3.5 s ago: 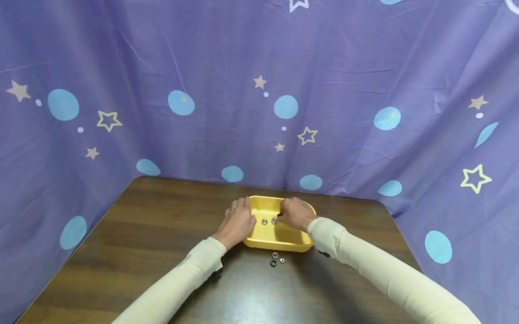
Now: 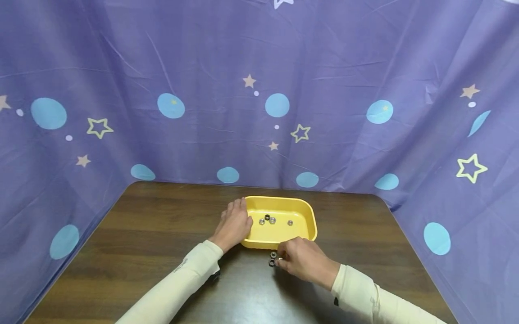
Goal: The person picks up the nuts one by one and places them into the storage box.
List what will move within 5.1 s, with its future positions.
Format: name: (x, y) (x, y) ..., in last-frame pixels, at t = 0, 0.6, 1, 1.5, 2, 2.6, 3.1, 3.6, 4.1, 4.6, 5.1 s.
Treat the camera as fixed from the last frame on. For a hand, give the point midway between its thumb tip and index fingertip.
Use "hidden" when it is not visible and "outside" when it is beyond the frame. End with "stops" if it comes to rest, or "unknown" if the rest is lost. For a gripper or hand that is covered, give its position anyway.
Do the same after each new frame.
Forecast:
small silver nut: hidden (281, 262) (282, 260) hidden hidden hidden (283, 262) (287, 249) (289, 232) (286, 217) hidden
right hand: (272, 262) (276, 269) (279, 263) (278, 265) (279, 269) (279, 280) (278, 267) (279, 251) (281, 235) (280, 221) (281, 217)

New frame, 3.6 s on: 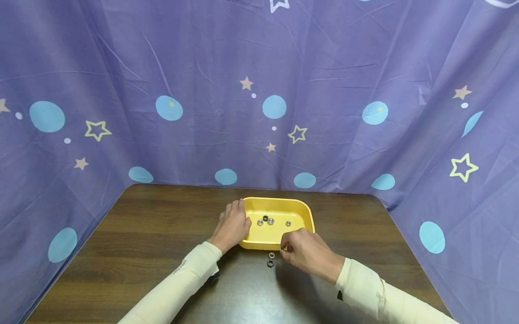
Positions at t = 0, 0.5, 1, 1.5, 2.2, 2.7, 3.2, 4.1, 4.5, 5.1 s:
small silver nut: (285, 249) (286, 232) (284, 217) hidden hidden hidden hidden hidden hidden (278, 230)
right hand: (277, 251) (279, 236) (278, 221) (279, 218) (274, 226) (273, 229) (269, 227) (265, 236) (264, 243) (264, 253)

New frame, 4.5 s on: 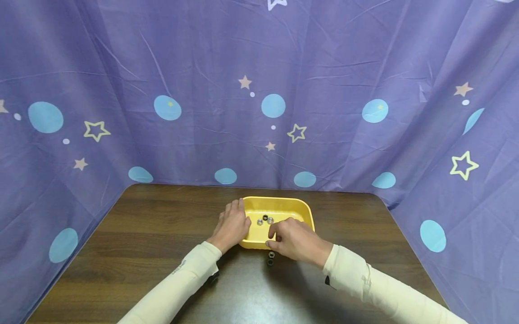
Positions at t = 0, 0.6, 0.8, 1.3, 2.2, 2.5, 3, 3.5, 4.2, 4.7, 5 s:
black hex nut: (270, 263) (270, 263) (270, 263) (270, 263) (270, 263) (270, 262) (270, 265) (270, 269) (275, 259) (278, 244) (280, 238)
right hand: (263, 243) (264, 252) (264, 256) (265, 261) (271, 268) (269, 266) (269, 267) (268, 273) (272, 263) (274, 248) (276, 241)

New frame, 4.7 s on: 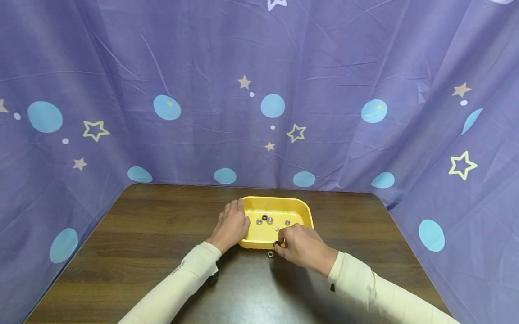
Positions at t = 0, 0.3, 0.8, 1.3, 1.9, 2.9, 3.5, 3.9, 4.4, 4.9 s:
black hex nut: (277, 244) (280, 237) (283, 227) (281, 223) (276, 222) stops
right hand: (273, 248) (276, 240) (279, 231) (277, 228) (274, 224) (263, 227) (269, 248) (268, 257) (269, 265) (266, 262)

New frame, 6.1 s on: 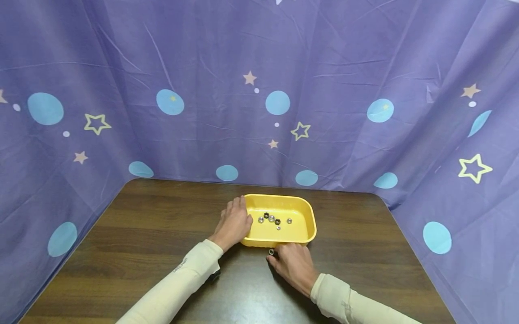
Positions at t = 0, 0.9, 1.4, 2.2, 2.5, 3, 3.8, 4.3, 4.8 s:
large silver hex nut: (272, 252) (268, 264) (274, 245) (276, 219) (273, 217) (267, 214) (262, 219) (260, 228) (259, 229)
right hand: (268, 258) (260, 265) (266, 247) (269, 222) (267, 219) (262, 215) (257, 220) (254, 229) (253, 230)

